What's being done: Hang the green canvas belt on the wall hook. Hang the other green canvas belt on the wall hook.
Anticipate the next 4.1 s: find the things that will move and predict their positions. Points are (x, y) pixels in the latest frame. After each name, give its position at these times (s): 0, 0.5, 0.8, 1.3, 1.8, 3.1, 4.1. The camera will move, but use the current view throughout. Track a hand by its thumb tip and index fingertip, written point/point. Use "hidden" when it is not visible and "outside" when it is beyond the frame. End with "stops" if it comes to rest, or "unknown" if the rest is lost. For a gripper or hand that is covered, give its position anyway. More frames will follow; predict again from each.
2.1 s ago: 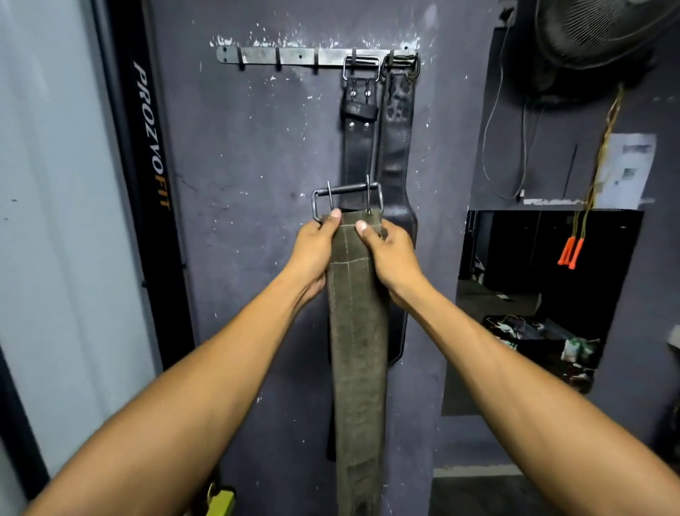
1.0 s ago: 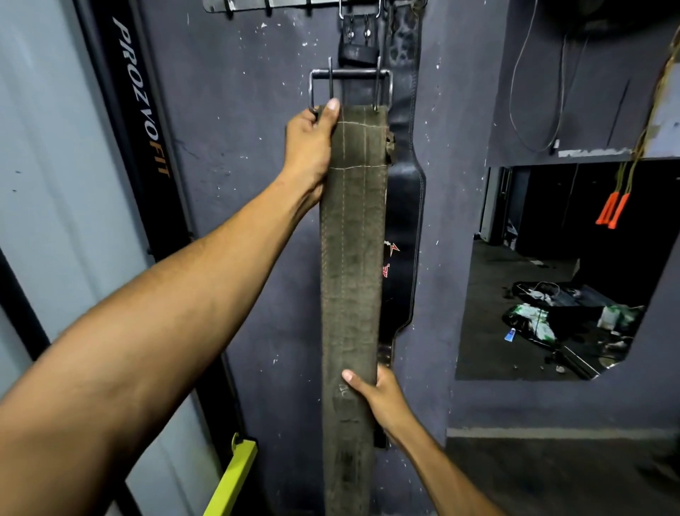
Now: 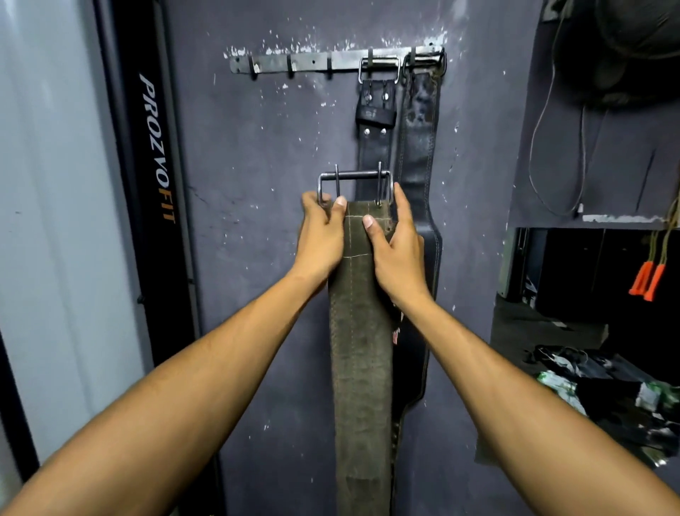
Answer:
green canvas belt: (362, 372) (358, 259) (359, 229) (350, 239) (347, 269) (332, 317) (314, 500)
left hand: (338, 196)/(331, 205) (314, 91)/(307, 83) (322, 65)/(312, 56) (319, 136)/(329, 144) (315, 192)/(329, 205) (302, 430)/(307, 452) outside
right hand: (368, 218)/(396, 185) (333, 96)/(363, 65) (339, 74)/(364, 51) (337, 125)/(350, 112) (335, 186)/(336, 190) (325, 432)/(331, 447) outside

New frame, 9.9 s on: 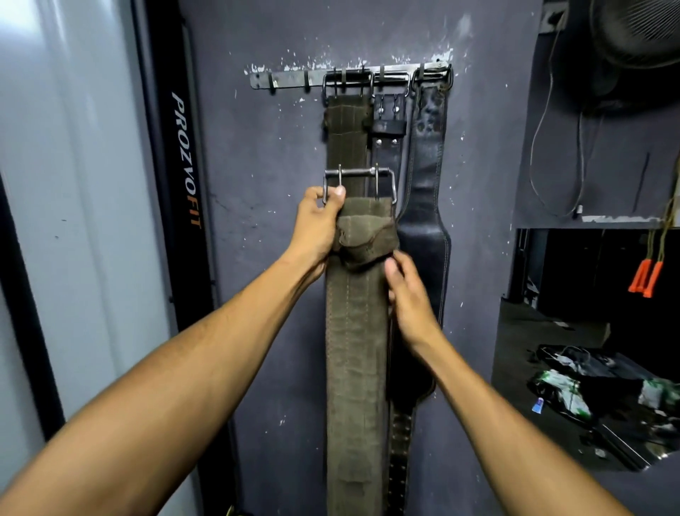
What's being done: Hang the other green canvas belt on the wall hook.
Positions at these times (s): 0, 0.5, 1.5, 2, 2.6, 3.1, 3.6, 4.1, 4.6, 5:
green canvas belt with loop: (356, 367) (331, 299) (313, 207) (323, 216) (321, 207) (319, 223) (316, 240) (315, 257) (316, 287) (319, 301)
left hand: (341, 190)/(343, 198) (315, 188)/(298, 160) (296, 90)/(284, 75) (301, 123)/(280, 97) (301, 96)/(292, 83) (298, 143)/(305, 160) (298, 189)/(312, 201) (300, 257)/(316, 263) (299, 316)/(317, 324) (302, 361)/(316, 361)
right hand: (382, 264)/(379, 254) (329, 186)/(353, 158) (307, 87)/(323, 68) (313, 118)/(332, 95) (312, 94)/(326, 91) (317, 144)/(319, 156) (315, 184)/(312, 191) (310, 253)/(306, 258) (316, 311)/(315, 318) (319, 348)/(319, 352)

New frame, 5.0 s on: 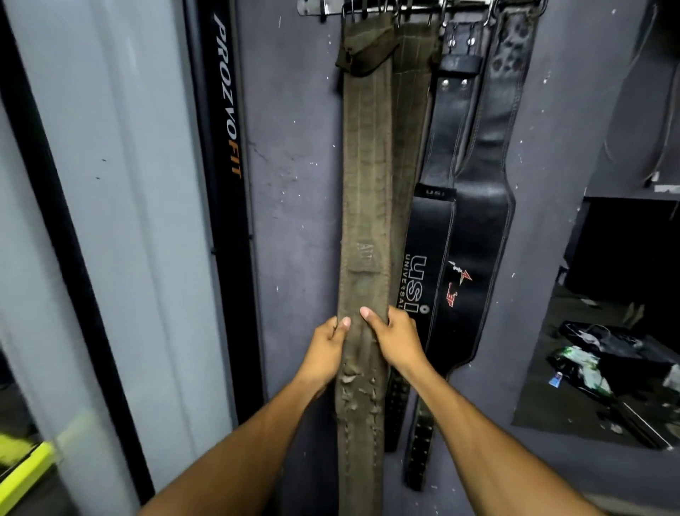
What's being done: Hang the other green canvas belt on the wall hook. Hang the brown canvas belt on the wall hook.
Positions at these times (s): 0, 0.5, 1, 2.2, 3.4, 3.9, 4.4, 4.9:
green canvas belt with loop: (364, 261) (357, 270) (374, 236) stops
brown canvas belt: hidden hidden outside outside outside (391, 439) (437, 424) (518, 409)
left hand: (347, 321)/(360, 321) (337, 376)/(332, 379) outside outside (376, 474)/(380, 494) (398, 329)/(420, 375) (446, 295)/(430, 289) (468, 240)/(465, 241)
right hand: (364, 309)/(363, 312) (359, 385)/(377, 382) outside outside outside/(388, 452) (426, 392)/(431, 358) (431, 343)/(434, 304) (491, 254)/(477, 266)

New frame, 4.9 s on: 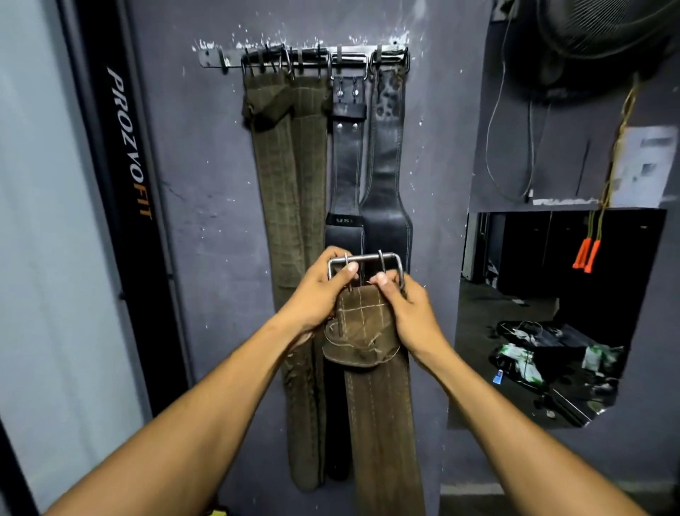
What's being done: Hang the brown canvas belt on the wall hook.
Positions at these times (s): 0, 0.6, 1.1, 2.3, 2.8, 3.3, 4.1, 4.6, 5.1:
brown canvas belt: (380, 410) (349, 392) (355, 379) (370, 375) (370, 382) (368, 381) (353, 354) (248, 230) (214, 181)
left hand: (356, 265)/(355, 266) (338, 244)/(363, 260) (352, 297)/(361, 304) (357, 313)/(360, 306) (352, 246)/(345, 232) (356, 219)/(341, 197) (328, 204)/(311, 179) (236, 130)/(212, 104) (205, 60)/(197, 44)
right hand: (378, 275)/(370, 286) (368, 247)/(377, 249) (368, 235)/(382, 216) (371, 235)/(373, 228) (367, 305)/(364, 303) (362, 361)/(359, 353) (359, 218)/(369, 202) (263, 143)/(283, 108) (225, 70)/(238, 52)

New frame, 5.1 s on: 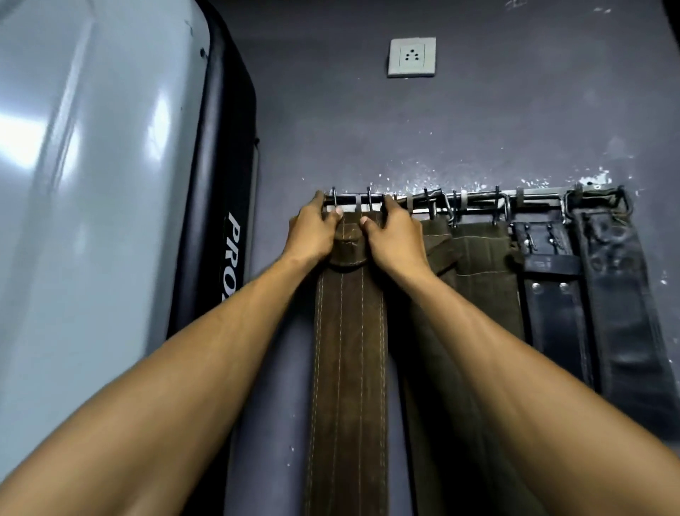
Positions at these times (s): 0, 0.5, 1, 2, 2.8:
brown canvas belt: (348, 378) (359, 415) (372, 472) outside outside
left hand: (339, 206)/(328, 192) (335, 298)/(347, 326) (350, 421)/(370, 458) outside outside
right hand: (364, 217)/(379, 198) (366, 292)/(371, 305) (383, 414)/(373, 420) outside outside

